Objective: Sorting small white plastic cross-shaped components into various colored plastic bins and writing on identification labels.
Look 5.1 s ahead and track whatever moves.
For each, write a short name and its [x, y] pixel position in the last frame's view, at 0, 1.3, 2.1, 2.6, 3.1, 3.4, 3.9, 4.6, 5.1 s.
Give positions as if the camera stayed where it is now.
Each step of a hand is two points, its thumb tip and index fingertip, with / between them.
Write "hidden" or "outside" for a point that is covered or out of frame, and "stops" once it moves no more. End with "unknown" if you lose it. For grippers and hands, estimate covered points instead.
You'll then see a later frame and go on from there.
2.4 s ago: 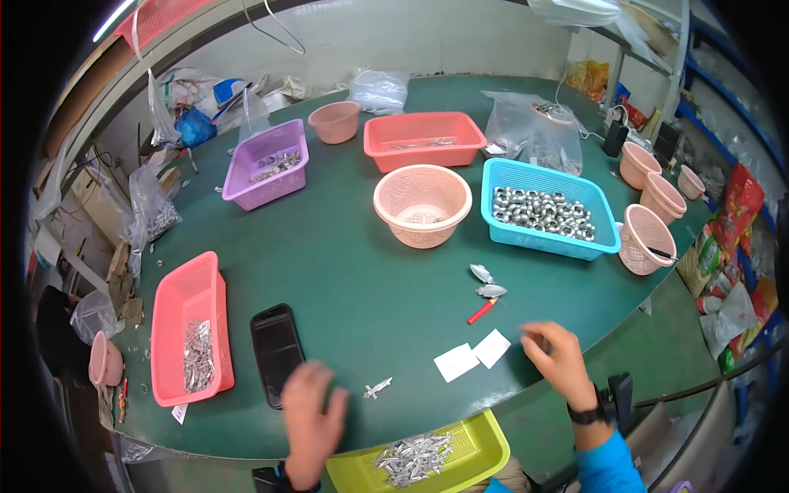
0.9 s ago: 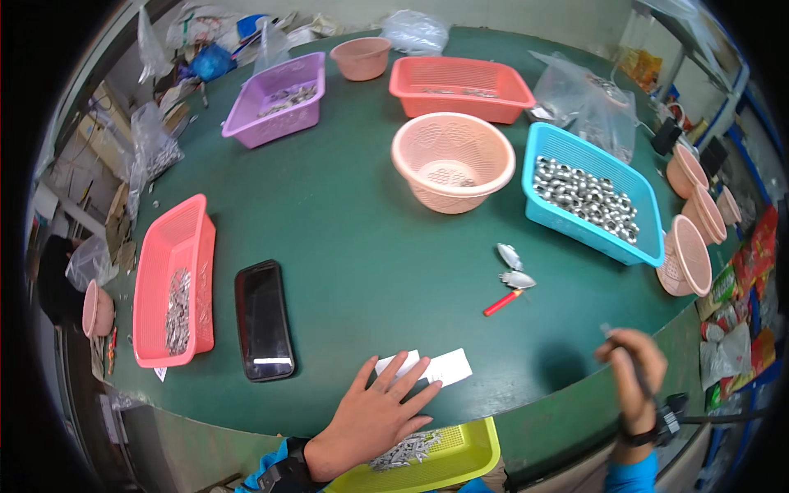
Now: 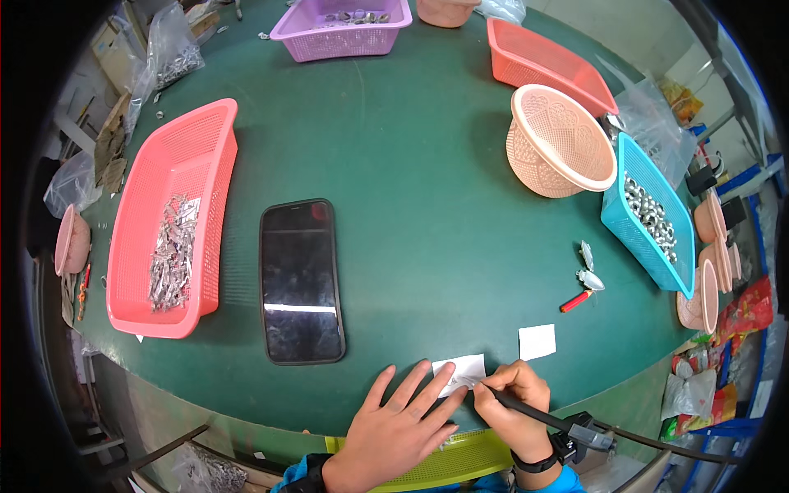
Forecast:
yellow-green plastic basket: [444, 461] [444, 461] [444, 461] [394, 483] outside [276, 287] [407, 153] stops
black pen: [533, 413] [534, 402] [617, 337] stops
small white paper label pad: [459, 373] [459, 373] [452, 371] [458, 348] [459, 357] [456, 367] stops
batch of silvery-white cross-shaped parts: [424, 437] [424, 437] [424, 437] [385, 462] outside [277, 304] [402, 186] stops
left hand: [455, 428]/[460, 393] [453, 427]/[458, 395] [332, 455]/[317, 438] [305, 479]/[310, 464] outside [194, 429]/[192, 387] [301, 296]/[330, 323] [120, 375]/[138, 374] [96, 420]/[88, 373]
right hand: [475, 388]/[489, 385] [485, 388]/[501, 388] [528, 390]/[537, 366] [477, 359]/[485, 326] [490, 382]/[492, 350] [588, 356]/[548, 322] unknown

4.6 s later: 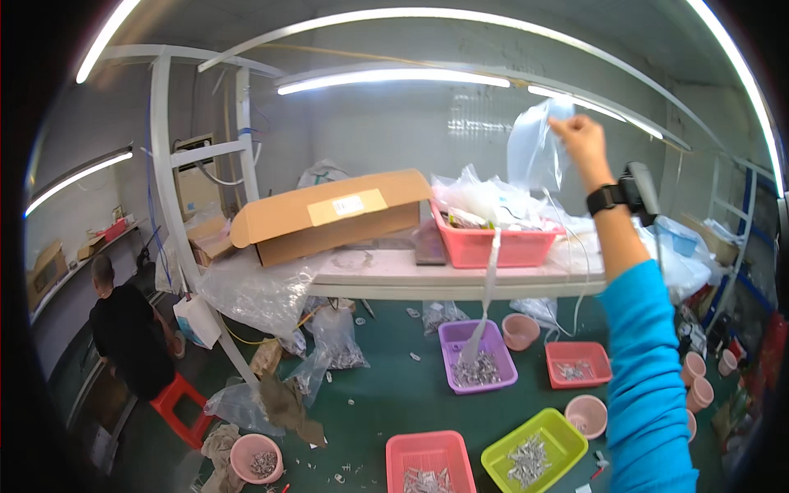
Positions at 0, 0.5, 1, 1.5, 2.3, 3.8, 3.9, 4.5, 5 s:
yellow-green plastic basket: [534, 452] [534, 452] [534, 452] [533, 446] [595, 400] [532, 467] [524, 475] [532, 402] [520, 408]
clear plastic bag: [538, 145] outside [549, 475] [509, 483] [554, 452] [525, 491] [526, 488] [532, 475] [525, 477]
batch of silvery-white cross-shaped parts: [528, 461] [528, 461] [528, 461] [526, 449] [582, 418] hidden hidden [531, 470] [518, 475]
left hand: outside outside outside outside [540, 442]/[544, 451] [504, 471]/[510, 468] [503, 472]/[510, 468] [501, 479]/[510, 486] [496, 481]/[505, 491]
right hand: [546, 130]/[559, 142] outside outside [542, 475]/[533, 469] [590, 439]/[590, 437] outside/[543, 487] [544, 492]/[543, 487] [537, 424]/[530, 425] [527, 471]/[526, 472]

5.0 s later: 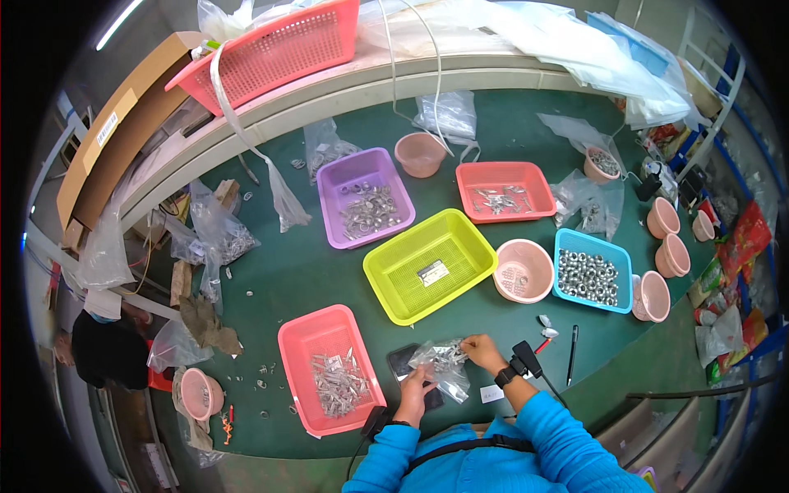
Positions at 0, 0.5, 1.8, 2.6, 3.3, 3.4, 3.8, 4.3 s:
handful of white cross-shaped parts: hidden [480, 345] [497, 385] [490, 390] [479, 395] [478, 395] [478, 402] [480, 403]
left hand: [418, 364]/[430, 376] [416, 363]/[425, 381] [466, 419]/[461, 410] [448, 425]/[448, 418] [456, 405]/[455, 395] [457, 406]/[454, 396] [453, 405]/[452, 399] [448, 406]/[453, 403]
right hand: [459, 345]/[461, 344] [477, 324]/[477, 327] [513, 366]/[491, 368] [519, 362]/[485, 363] [518, 368]/[477, 363] unknown

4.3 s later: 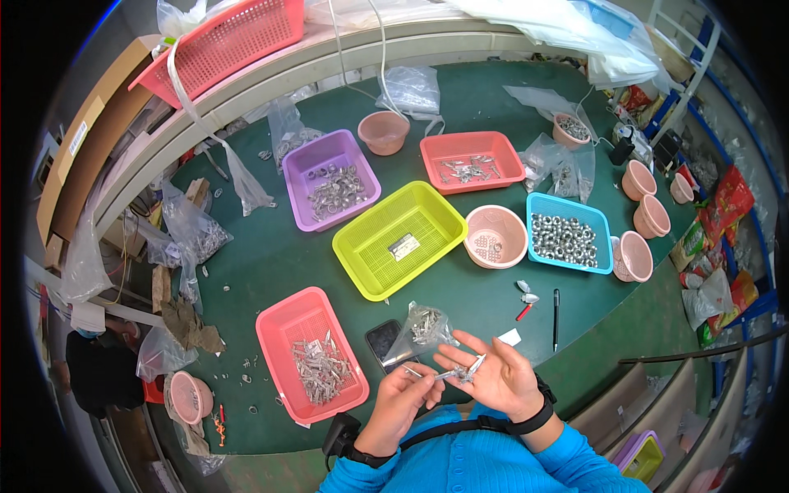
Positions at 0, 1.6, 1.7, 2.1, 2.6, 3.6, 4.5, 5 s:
small white paper label pad: [473, 365] [473, 365] [473, 365] [473, 365] [474, 369] hidden [428, 328] [438, 332]
clear plastic bag: [420, 330] [436, 329] [437, 330] [434, 339] [434, 339] [426, 325] [429, 328] [436, 330]
batch of silvery-white cross-shaped parts: [424, 324] [444, 330] [445, 330] [430, 330] [430, 330] [422, 322] [426, 324] [432, 325]
left hand: [427, 377]/[432, 373] [441, 330]/[435, 341] [431, 325]/[426, 337] [390, 299]/[377, 294] [395, 340]/[395, 340] [428, 338]/[420, 348] [426, 340]/[421, 350] [433, 345]/[422, 347]
right hand: [497, 336]/[454, 334] [450, 315]/[442, 310] [450, 318]/[441, 314] [482, 338]/[470, 341] [480, 370]/[479, 355] [434, 324]/[438, 321] [431, 339]/[437, 332] [440, 345]/[449, 342]

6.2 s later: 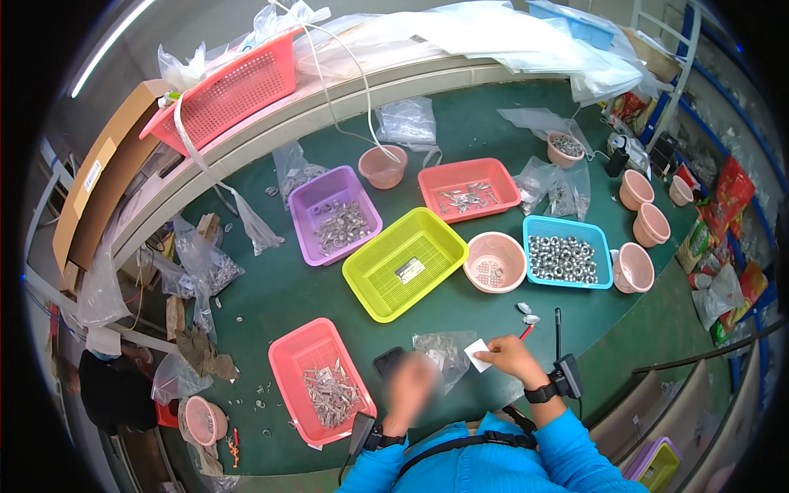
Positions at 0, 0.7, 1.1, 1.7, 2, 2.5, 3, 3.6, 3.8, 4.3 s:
yellow-green plastic basket: [406, 264] [406, 264] [406, 264] [406, 264] [406, 264] [406, 264] [406, 264] [406, 264] [405, 280] [406, 284]
small white paper label pad: [480, 355] [581, 316] [623, 272] hidden hidden hidden hidden hidden hidden hidden
clear plastic bag: [443, 357] [443, 354] [435, 360] [439, 355] [443, 355] [447, 341] [410, 185] [402, 199] stops
batch of silvery-white cross-shaped parts: [439, 356] [444, 352] [432, 359] [436, 353] [439, 352] [446, 349] [417, 205] [402, 210] stops
left hand: [433, 366]/[427, 364] [458, 370]/[457, 368] [442, 367]/[432, 370] [444, 368]/[443, 371] [448, 362]/[446, 363] [407, 373]/[403, 362] [383, 418]/[383, 412] [373, 353]/[352, 336] [381, 288]/[363, 258] [398, 328]/[397, 327]
right hand: [475, 357]/[490, 360] [581, 317]/[579, 317] [634, 272]/[633, 275] [503, 370]/[498, 371] [450, 400]/[470, 355] [459, 332]/[466, 337] [419, 175]/[421, 183] [520, 343]/[517, 351] [532, 393]/[528, 397] [519, 370]/[518, 353]

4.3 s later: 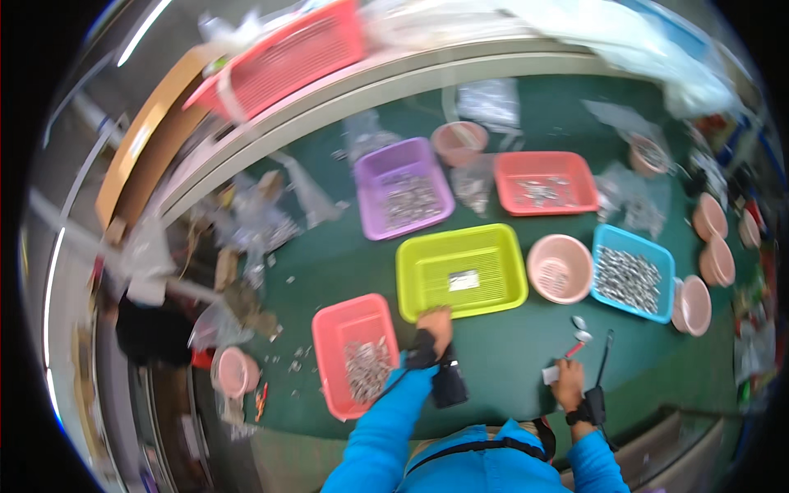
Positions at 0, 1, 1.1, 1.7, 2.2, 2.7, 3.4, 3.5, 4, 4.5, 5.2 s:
pink rectangular plastic basket: [356, 355] [368, 359] [370, 363] [474, 338] [518, 353] [326, 323] [277, 461] [288, 429] [657, 357] [618, 416] [552, 429]
black smartphone: [446, 380] [435, 364] [444, 372] [563, 408] [557, 413] [510, 388] [355, 356] stops
batch of silvery-white cross-shaped parts: [367, 369] [374, 373] [372, 374] [467, 359] [481, 394] [482, 366] stops
left hand: [445, 317]/[444, 315] [353, 411]/[354, 399] [359, 420]/[357, 404] [423, 393]/[424, 370] [442, 388]/[460, 370] [339, 400]/[322, 383] outside [330, 481]/[317, 473] [524, 455]/[531, 451] [507, 426]/[505, 417] [482, 407]/[480, 399]
right hand: [554, 382]/[558, 365] [433, 389]/[451, 345] [448, 393]/[466, 347] [559, 411]/[593, 387] [548, 416]/[580, 393] [506, 411]/[532, 361] [375, 363]/[375, 328] [389, 389]/[393, 360] [624, 410]/[629, 391] [611, 438]/[609, 432] [567, 421]/[563, 416]

